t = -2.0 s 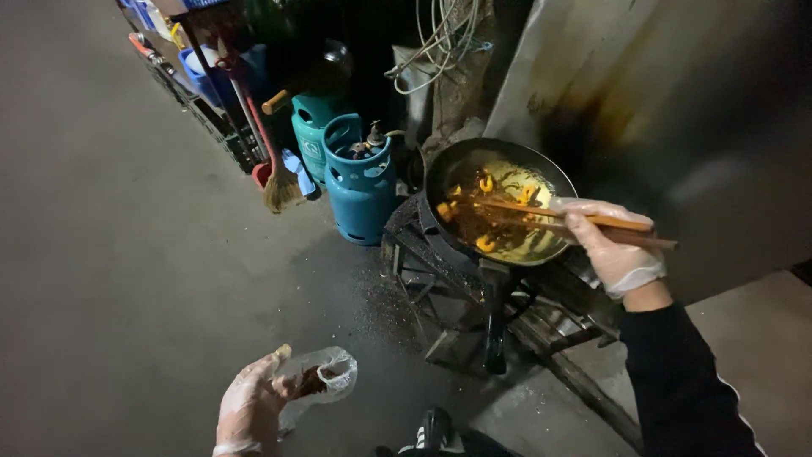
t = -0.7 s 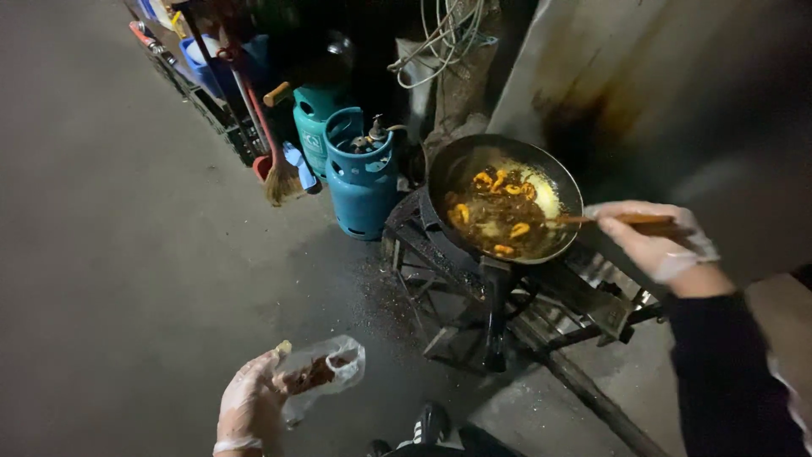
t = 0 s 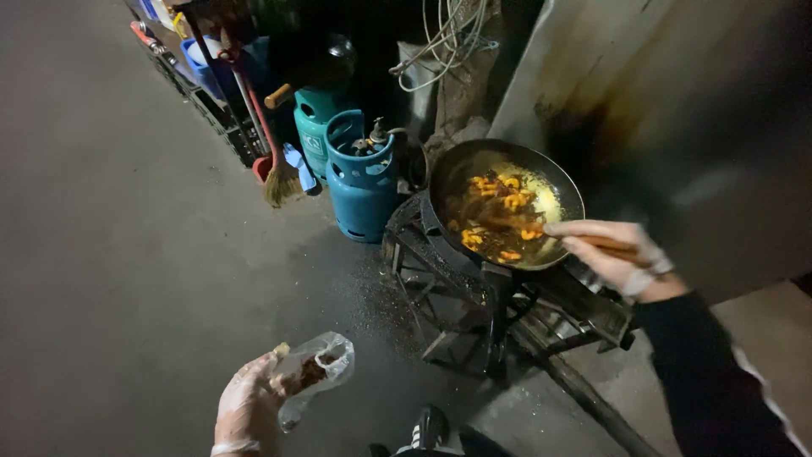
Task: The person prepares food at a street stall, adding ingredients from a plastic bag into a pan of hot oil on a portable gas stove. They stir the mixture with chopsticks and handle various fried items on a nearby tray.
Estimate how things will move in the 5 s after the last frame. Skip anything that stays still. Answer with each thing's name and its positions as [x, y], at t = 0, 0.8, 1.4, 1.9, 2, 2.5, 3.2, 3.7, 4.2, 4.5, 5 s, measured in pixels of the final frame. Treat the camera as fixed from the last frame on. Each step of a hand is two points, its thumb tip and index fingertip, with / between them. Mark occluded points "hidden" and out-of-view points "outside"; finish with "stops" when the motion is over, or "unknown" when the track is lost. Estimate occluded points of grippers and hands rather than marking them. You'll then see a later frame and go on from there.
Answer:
pair of wooden chopsticks: [565, 236] [567, 234] [582, 223] [581, 221] [574, 208] [567, 233] [589, 233] [557, 212] [558, 209] [572, 230] [588, 236]
left hand: [270, 361]/[272, 355] [277, 379]/[267, 361] [282, 372]/[275, 361] [271, 378]/[272, 363] [281, 383]/[272, 361] [273, 363]/[273, 358] [282, 387]/[282, 370] [269, 361]/[273, 356] [269, 358]/[274, 352] [277, 380]/[273, 362] [285, 377]/[278, 358]
right hand: [570, 245]/[553, 230] [557, 234]/[548, 226] [592, 209]/[585, 208] [579, 219]/[570, 217] [570, 217]/[560, 207] [571, 233]/[560, 229] [592, 225]/[577, 218] [562, 210]/[553, 207] [566, 211]/[557, 206] [565, 224]/[556, 224] [578, 232]/[572, 226]

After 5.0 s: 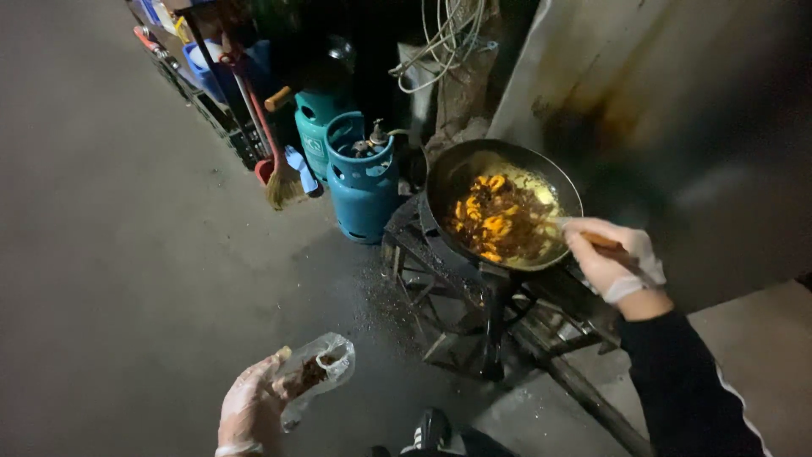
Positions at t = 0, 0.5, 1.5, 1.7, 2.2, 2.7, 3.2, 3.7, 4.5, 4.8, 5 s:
pair of wooden chopsticks: [586, 237] [572, 207] [561, 227] [571, 217] [565, 224] [552, 222] [582, 228] [570, 222] [542, 279] stops
clear plastic bag of dark shreds: [315, 369] [322, 375] [319, 376] [315, 373] [311, 380] [322, 370] [307, 374] [325, 373] [335, 385] [358, 407] [383, 424]
small pale piece of food: [284, 353] [287, 352] [290, 351] [282, 354] [281, 353] [286, 347] [279, 351] [287, 351] [305, 358] [339, 380] [366, 401]
left hand: [287, 378]/[280, 359] [278, 372]/[282, 360] [277, 363]/[281, 357] [274, 367]/[280, 359] [271, 365]/[274, 360] [279, 374]/[282, 355] [271, 362]/[277, 358] [282, 371]/[283, 357] [301, 376]/[305, 360] [339, 381]/[330, 397] [363, 403]/[360, 402]
right hand: [576, 233]/[570, 227] [569, 216]/[561, 208] [558, 233]/[550, 228] [557, 220]/[548, 214] [568, 238]/[557, 223] [553, 232]/[542, 219] [595, 221]/[578, 219] [572, 229]/[560, 215] [556, 296]/[540, 263] [591, 349]/[593, 350] [474, 411]/[485, 400]

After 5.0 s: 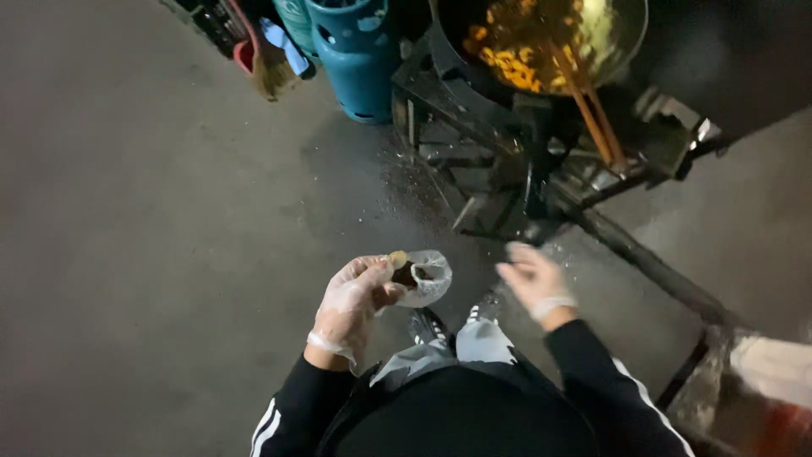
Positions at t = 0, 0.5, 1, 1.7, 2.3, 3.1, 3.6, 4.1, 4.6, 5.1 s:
clear plastic bag of dark shreds: [419, 277] [507, 336] outside outside outside outside outside hidden outside outside
small pale piece of food: [397, 258] [525, 309] outside outside hidden hidden hidden hidden outside hidden
left hand: [394, 260]/[391, 260] [521, 318]/[514, 312] outside outside outside outside outside unknown
right hand: [508, 260]/[519, 249] [506, 342]/[511, 344] outside outside outside outside outside unknown

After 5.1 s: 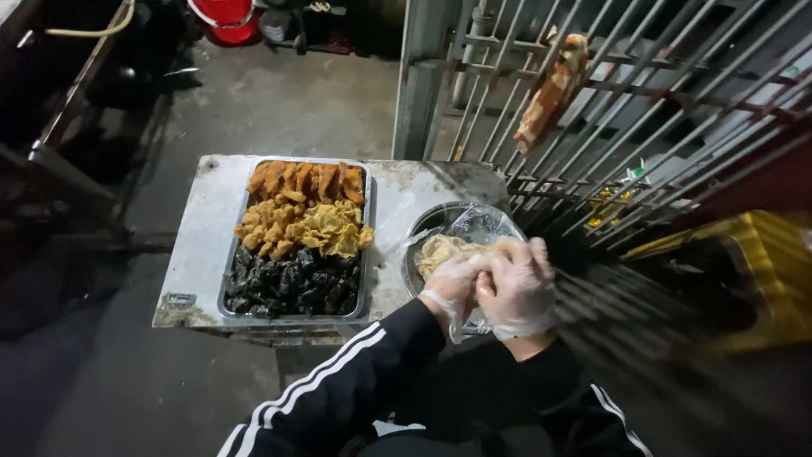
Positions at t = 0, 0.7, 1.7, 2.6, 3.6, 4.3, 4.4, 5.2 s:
clear plastic bag of dark shreds: [480, 282] [481, 257] [460, 232] hidden hidden hidden hidden hidden
small pale piece of food: hidden hidden [323, 331] outside outside outside outside hidden
left hand: [499, 255]/[497, 256] [501, 260]/[492, 256] [318, 357]/[329, 337] outside outside outside outside outside
right hand: [485, 275]/[487, 269] [503, 255]/[502, 250] [473, 246]/[469, 240] outside outside outside outside outside

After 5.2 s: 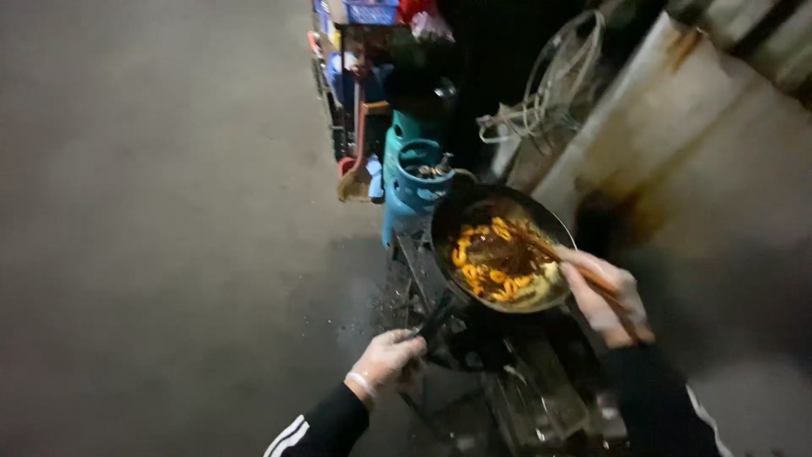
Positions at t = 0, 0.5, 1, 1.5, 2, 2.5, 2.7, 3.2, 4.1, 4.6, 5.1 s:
pair of wooden chopsticks: [567, 264] [584, 304] [579, 309] [597, 310] [610, 305] [585, 273] [599, 272] [583, 295] [570, 267] [586, 285] [603, 297]
left hand: [423, 341]/[418, 336] [430, 343]/[426, 340] [426, 344]/[427, 347] [427, 345]/[430, 344] [425, 346]/[423, 351] [425, 346]/[423, 345] [425, 346]/[421, 356] [424, 344]/[426, 345] stops
right hand: [565, 268]/[556, 252] [579, 302]/[568, 293] [579, 314]/[565, 299] [592, 312]/[574, 299] [608, 304]/[592, 296] [567, 270]/[557, 258] [584, 270]/[575, 262] [570, 293]/[561, 287] [563, 269]/[554, 258] [577, 280]/[570, 275] [590, 294]/[579, 281]

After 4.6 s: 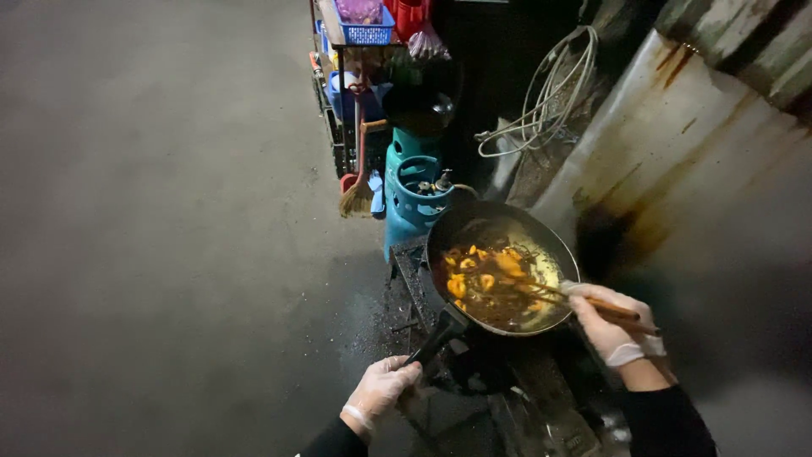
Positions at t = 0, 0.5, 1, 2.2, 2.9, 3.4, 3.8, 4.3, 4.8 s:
pair of wooden chopsticks: [584, 305] [600, 318] [568, 303] [580, 303] [594, 304] [622, 319] [595, 331] [551, 316] [524, 349]
right hand: [574, 299]/[568, 294] [587, 314]/[575, 301] [564, 315]/[552, 297] [575, 300]/[570, 291] [585, 305]/[579, 297] [602, 304]/[594, 302] [579, 320]/[568, 312] [549, 325]/[542, 308] [522, 366]/[514, 334]

